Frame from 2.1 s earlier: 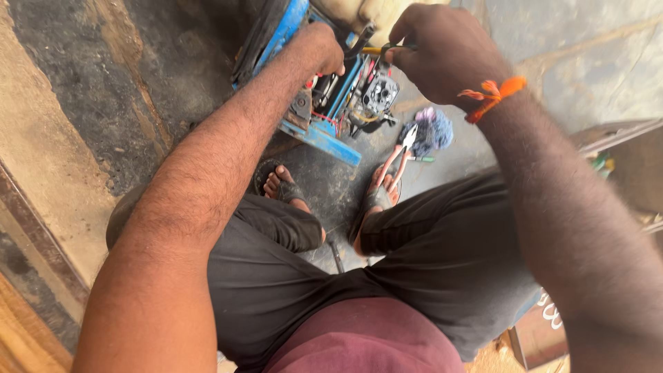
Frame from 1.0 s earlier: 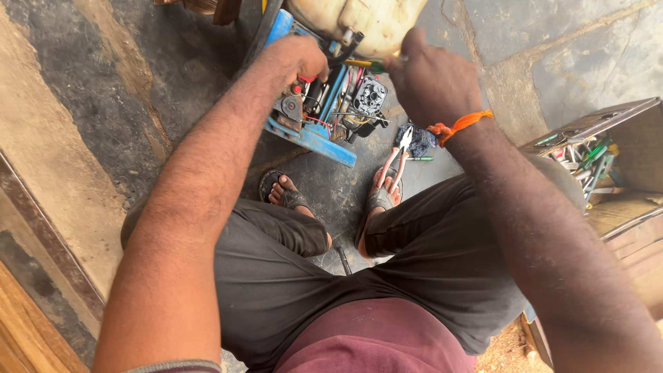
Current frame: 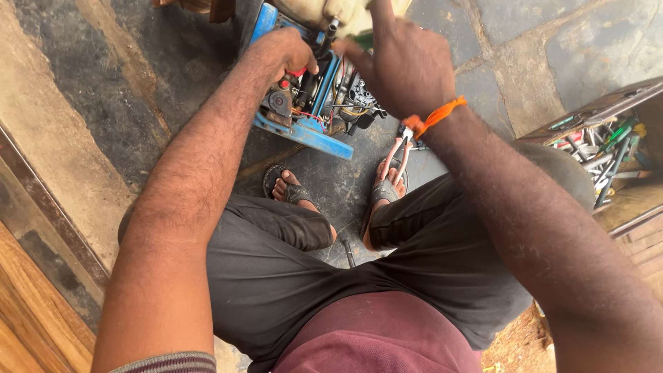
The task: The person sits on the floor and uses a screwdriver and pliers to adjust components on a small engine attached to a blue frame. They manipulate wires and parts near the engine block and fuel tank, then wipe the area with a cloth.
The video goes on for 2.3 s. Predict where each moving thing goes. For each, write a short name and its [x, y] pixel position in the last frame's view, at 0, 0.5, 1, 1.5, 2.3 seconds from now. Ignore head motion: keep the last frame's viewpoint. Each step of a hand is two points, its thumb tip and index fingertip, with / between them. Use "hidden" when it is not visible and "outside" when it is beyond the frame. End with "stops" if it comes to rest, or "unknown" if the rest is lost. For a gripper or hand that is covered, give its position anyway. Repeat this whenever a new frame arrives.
green and yellow screwdriver: [357, 41] [345, 38] [348, 32] [371, 76] [372, 97]
engine sprayer with cream tank and blue frame: [317, 54] [322, 52] [322, 50] [342, 24] [334, 43]
left hand: [314, 70]/[297, 60] [318, 71]/[304, 60] [317, 67]/[305, 62] [321, 84]/[306, 71] [321, 93]/[305, 82]
right hand: [344, 48]/[376, 17] [346, 40]/[354, 22] [328, 45]/outside [352, 80]/[380, 63] [374, 112]/[390, 98]

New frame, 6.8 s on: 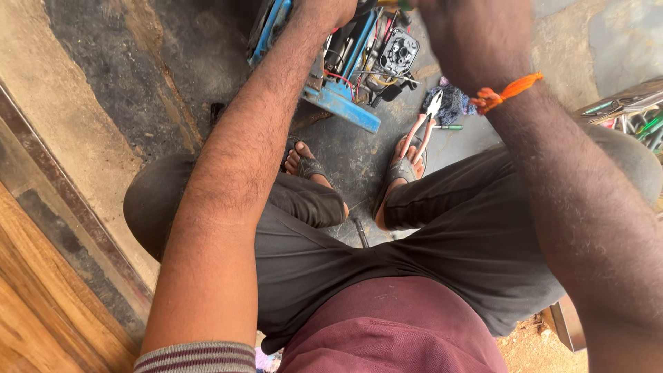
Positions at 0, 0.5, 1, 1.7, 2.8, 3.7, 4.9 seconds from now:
green and yellow screwdriver: hidden hidden hidden [569, 196] [448, 147] stops
engine sprayer with cream tank and blue frame: hidden hidden [347, 35] [339, 19] [339, 19] [348, 13] [357, 3]

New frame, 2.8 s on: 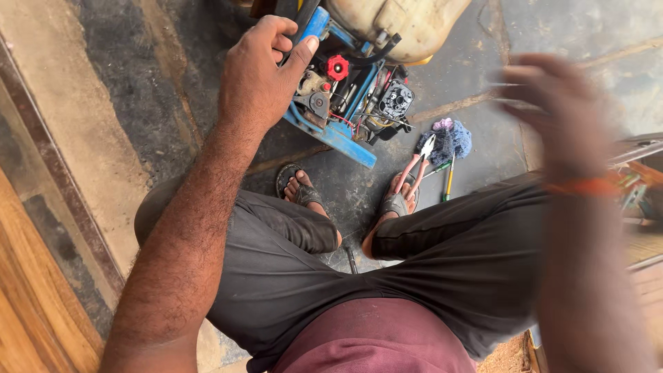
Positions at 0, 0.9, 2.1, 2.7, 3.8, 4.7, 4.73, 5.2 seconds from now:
engine sprayer with cream tank and blue frame: [368, 54] [374, 55] [380, 46] stops
left hand: [314, 43]/[292, 28] [314, 41]/[290, 27] [319, 80]/[278, 49] stops
right hand: [534, 93]/[523, 84] [360, 70]/[352, 75] [351, 80]/[346, 81] [352, 77]/[350, 75] [362, 74]/[349, 74] [361, 74]/[357, 76] [361, 74]/[356, 75] [353, 76]/[348, 79]

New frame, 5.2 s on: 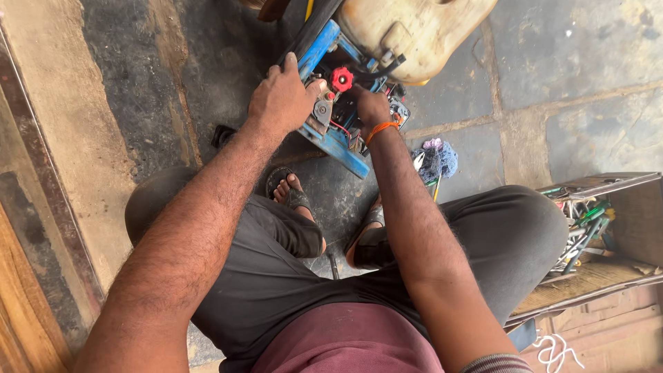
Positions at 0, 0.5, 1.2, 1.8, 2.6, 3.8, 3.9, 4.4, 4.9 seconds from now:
engine sprayer with cream tank and blue frame: [375, 58] [377, 59] [372, 67] [375, 67] [370, 62] [377, 63] [374, 67] [350, 80] [323, 102]
left hand: [321, 86]/[284, 57] [321, 88]/[283, 60] [320, 90]/[284, 59] [321, 89]/[285, 58] [317, 85]/[280, 58] [332, 88]/[284, 56] [324, 89]/[280, 62] [274, 138]/[243, 120] [219, 171]/[215, 169]
right hand: [351, 86]/[346, 89] [348, 93]/[344, 94] [350, 95]/[355, 97] [344, 105]/[339, 107] [360, 81]/[344, 90] [484, 47]/[460, 65] [500, 37]/[474, 54] [495, 35]/[444, 47] [434, 50]/[398, 48]

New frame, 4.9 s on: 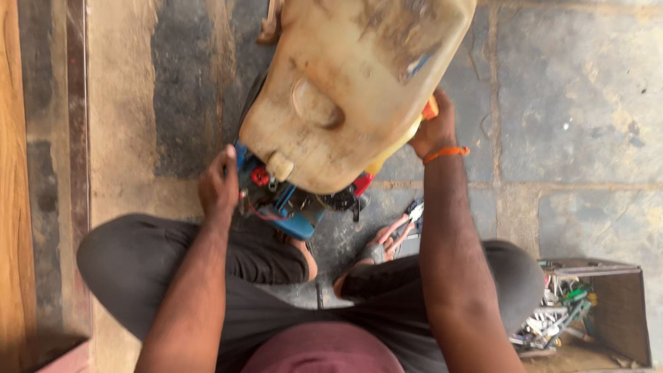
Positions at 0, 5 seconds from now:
right hand: [435, 85]/[407, 79] [346, 155]/[351, 153]

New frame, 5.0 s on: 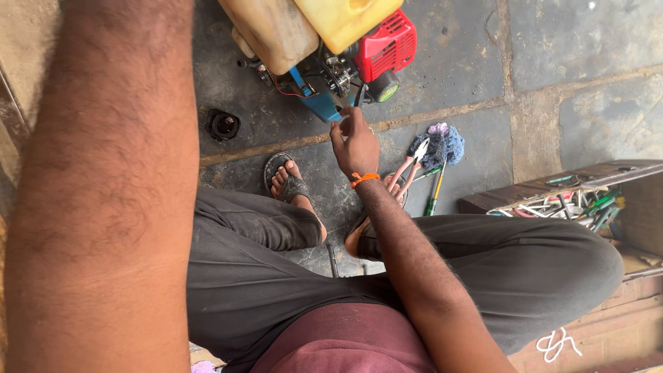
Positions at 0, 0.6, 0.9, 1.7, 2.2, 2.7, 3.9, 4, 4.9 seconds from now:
right hand: [341, 128]/[347, 122] [521, 88]/[495, 83] [618, 79]/[585, 87] [541, 101]/[546, 83] [527, 103]/[535, 80] [515, 101]/[525, 78] [500, 106]/[513, 85] [494, 105]/[505, 85] [415, 108]/[433, 71]

